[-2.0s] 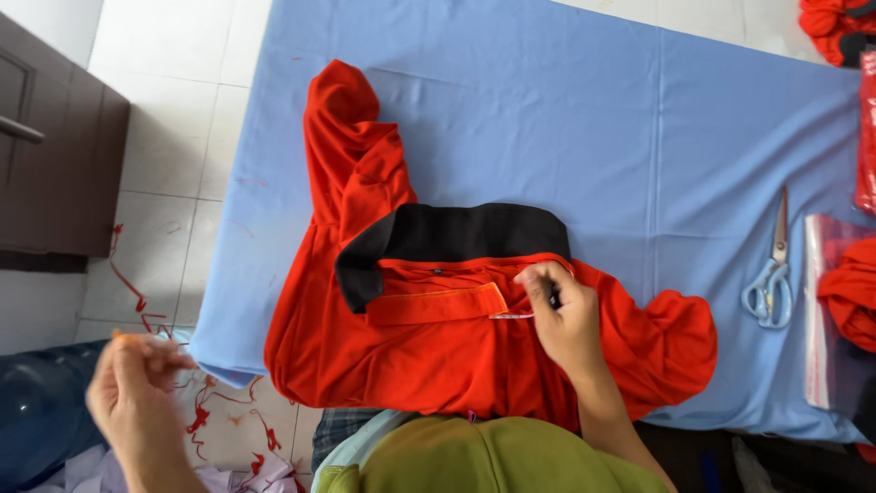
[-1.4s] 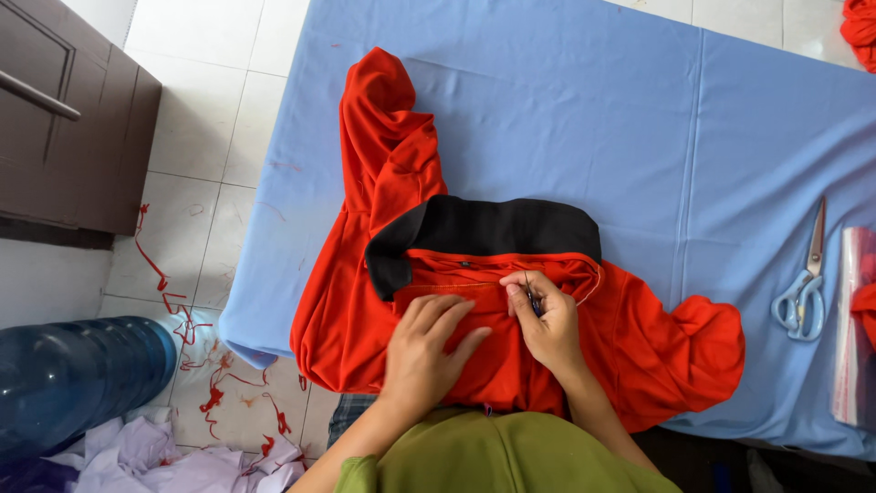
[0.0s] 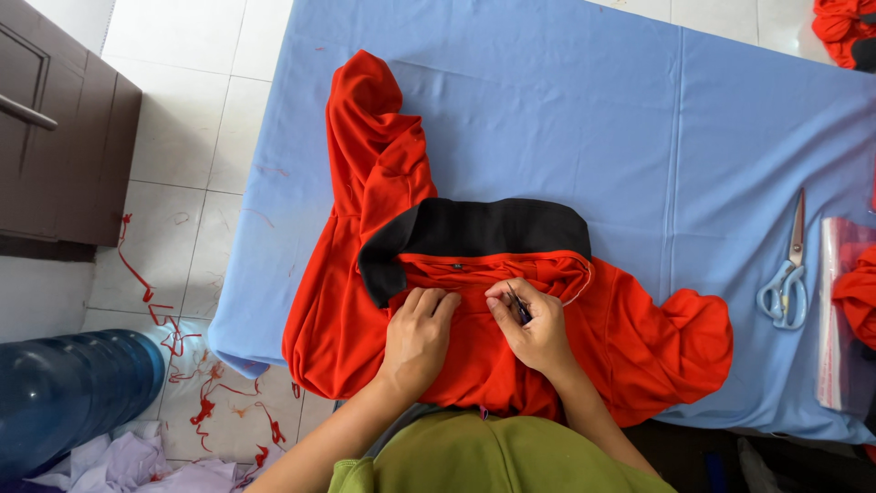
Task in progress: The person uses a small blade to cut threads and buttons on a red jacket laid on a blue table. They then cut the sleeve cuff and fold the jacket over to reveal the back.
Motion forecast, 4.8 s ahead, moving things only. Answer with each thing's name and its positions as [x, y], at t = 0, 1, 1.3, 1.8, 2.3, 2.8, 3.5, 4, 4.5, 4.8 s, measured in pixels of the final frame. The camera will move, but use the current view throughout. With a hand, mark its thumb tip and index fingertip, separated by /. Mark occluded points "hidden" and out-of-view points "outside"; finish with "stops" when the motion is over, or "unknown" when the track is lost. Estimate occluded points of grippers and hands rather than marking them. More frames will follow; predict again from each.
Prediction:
red shirt with black collar: [479, 308] [478, 306] [480, 305] [473, 307] [471, 308] [473, 308] [463, 307] stops
small black thread snips: [517, 307] [475, 308] [481, 302] [483, 300] [419, 304] [404, 308] [453, 280] [444, 295] [404, 310] [405, 306]
left hand: [455, 299]/[452, 300] [453, 302]/[450, 309] [404, 290]/[413, 293] [404, 307]/[393, 298] [382, 303]/[382, 310] [386, 306]/[384, 317] [171, 381]/[191, 386] [374, 320]/[364, 310] [370, 315]/[366, 319] [374, 315]/[365, 309]
right hand: [490, 298]/[488, 298] [473, 318]/[487, 316] [478, 312]/[490, 319] [475, 310]/[489, 307] [415, 313]/[430, 311] [404, 317]/[420, 320] [444, 288]/[452, 307] [430, 300]/[440, 315] [399, 319]/[419, 320] [400, 317]/[416, 314]

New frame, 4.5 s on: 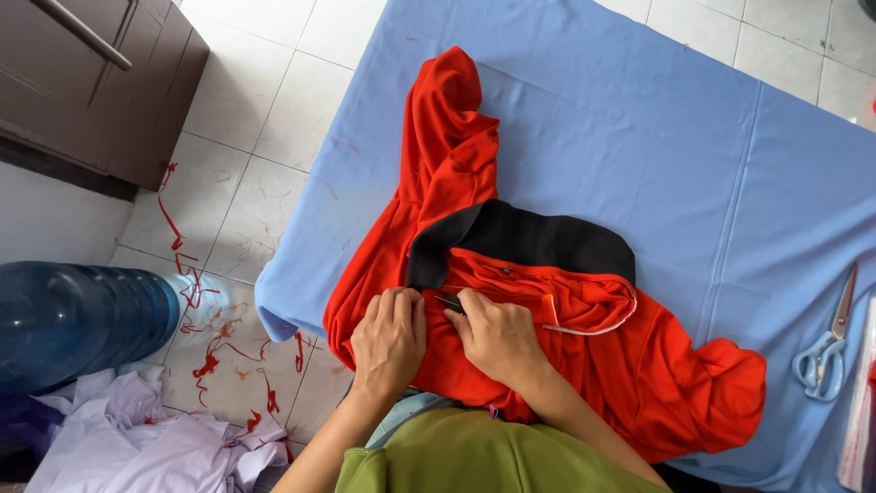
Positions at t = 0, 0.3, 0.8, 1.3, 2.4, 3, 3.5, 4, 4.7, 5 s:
small black thread snips: [452, 303] [455, 299] [439, 255] [436, 234] [450, 300] [445, 297] [500, 274] [467, 299] [526, 269] [477, 325]
left hand: [419, 301]/[414, 305] [425, 302]/[416, 295] [422, 293]/[421, 298] [418, 291]/[416, 297] [418, 294]/[419, 304] [421, 296]/[422, 306] [386, 317]/[392, 304] [383, 322]/[384, 320] [381, 312]/[372, 297] [411, 299]/[409, 298]
right hand: [446, 310]/[464, 315] [448, 309]/[462, 310] [446, 281]/[421, 239] [429, 252]/[426, 217] [446, 306]/[453, 301] [445, 304]/[451, 299] [489, 279]/[482, 287] [442, 304]/[458, 284] [496, 273]/[503, 285] [468, 322]/[456, 308]

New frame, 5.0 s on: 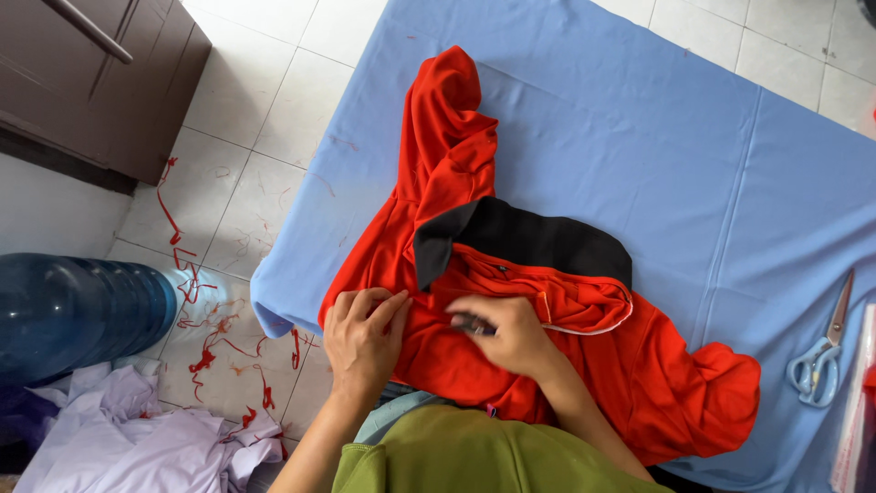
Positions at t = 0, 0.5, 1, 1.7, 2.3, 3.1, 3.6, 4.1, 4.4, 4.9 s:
red shirt with black collar: [502, 315] [519, 311] [530, 312] [525, 315] [527, 316] [537, 319] [540, 321] [538, 321] [532, 323] [529, 322]
small black thread snips: [472, 325] [578, 329] [539, 373] [612, 323] [593, 301] [584, 347] [582, 318] [612, 328] [616, 330] [635, 347]
left hand: [407, 298]/[405, 296] [251, 279]/[214, 287] [520, 301]/[535, 296] [556, 308]/[564, 292] [552, 295]/[551, 288] [560, 293]/[560, 295] [566, 300]/[564, 303] [560, 294]/[561, 296] [562, 290]/[565, 288] [527, 282]/[533, 284]
right hand: [463, 321]/[452, 307] [547, 321]/[557, 302] [530, 357]/[538, 357] [586, 312]/[591, 311] [569, 293]/[573, 293] [584, 325]/[577, 317] [570, 318]/[581, 320] [602, 315]/[590, 320] [624, 316]/[605, 323] [646, 327]/[621, 333]

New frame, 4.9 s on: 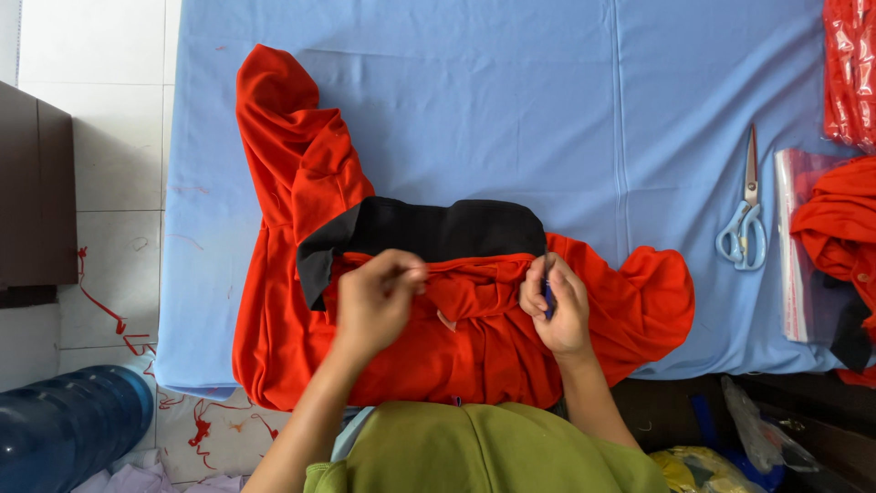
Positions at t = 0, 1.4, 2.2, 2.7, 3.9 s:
small black thread snips: [549, 290] [480, 332] [474, 323] [473, 331] [464, 323]
left hand: [415, 270]/[422, 271] [459, 314]/[461, 309] [439, 304]/[440, 305] [452, 322]/[450, 316] [449, 319]/[444, 322]
right hand: [552, 268]/[534, 281] [463, 314]/[461, 320] [470, 330]/[467, 302] [476, 335]/[479, 327] [466, 322]/[468, 315]

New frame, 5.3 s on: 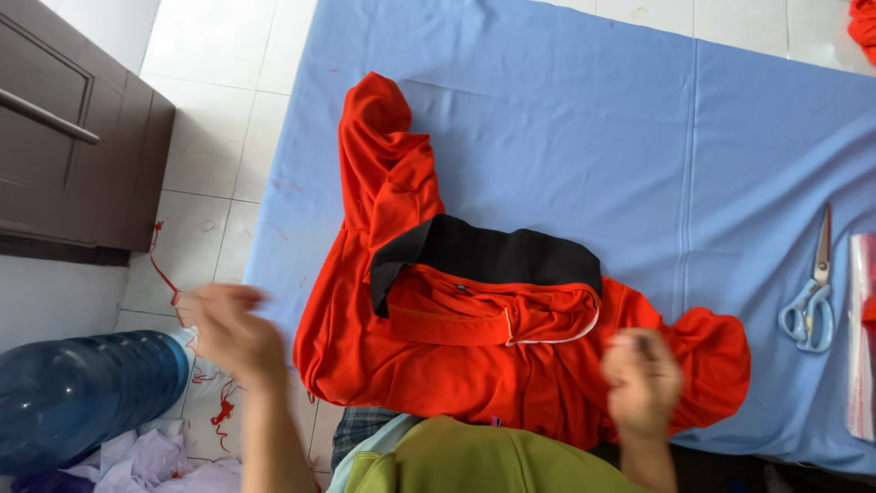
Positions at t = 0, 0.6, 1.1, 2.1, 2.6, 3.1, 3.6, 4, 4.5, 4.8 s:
red shirt with black collar: [486, 331] [486, 331] [486, 331] [486, 331] [537, 257] [560, 241] [538, 237] [525, 234] [528, 201] [525, 202]
small black thread snips: [643, 351] [703, 351] [810, 394] [824, 154] [802, 359] [763, 315] [658, 90] [553, 74] [564, 38] [564, 42]
left hand: [231, 311]/[258, 298] [350, 204]/[350, 201] unknown
right hand: [626, 343]/[619, 346] [681, 323]/[667, 322] [788, 353]/[795, 351] [782, 156]/[794, 146] [766, 339]/[773, 336] [725, 302]/[732, 288] [613, 90]/[612, 90] [521, 79]/[532, 72] [532, 33]/[535, 36] [540, 36]/[539, 44]

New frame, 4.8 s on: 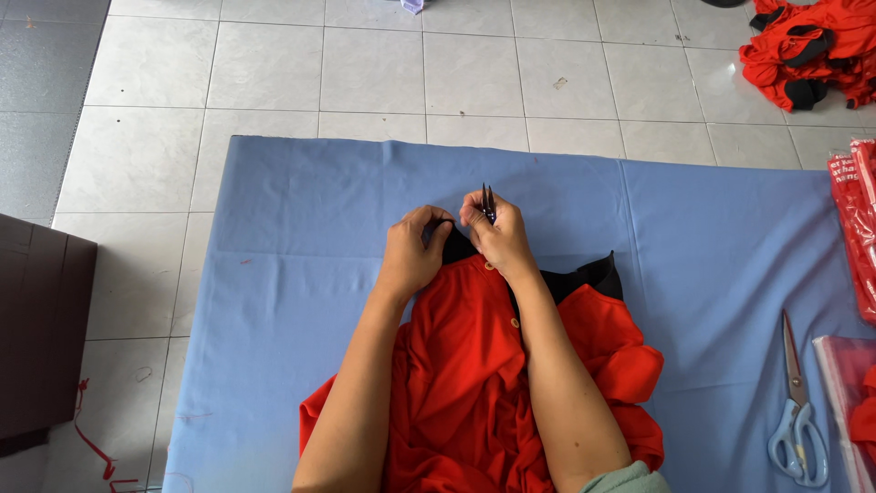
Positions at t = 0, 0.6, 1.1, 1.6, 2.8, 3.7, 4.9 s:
red shirt with black collar: [479, 383] [477, 384] [478, 384] [478, 386] [482, 388] [481, 414] [481, 414]
small black thread snips: [489, 207] [490, 202] [472, 222] [466, 221] [466, 229] [500, 260] outside
left hand: [448, 223]/[451, 224] [450, 215]/[451, 220] [448, 211]/[453, 218] [448, 212]/[453, 217] [449, 212]/[453, 216] [388, 235]/[377, 221] outside
right hand: [462, 203]/[463, 212] [472, 194]/[464, 207] [461, 221]/[447, 222] [458, 219]/[451, 225] [466, 209]/[460, 223] [480, 273]/[488, 272] outside

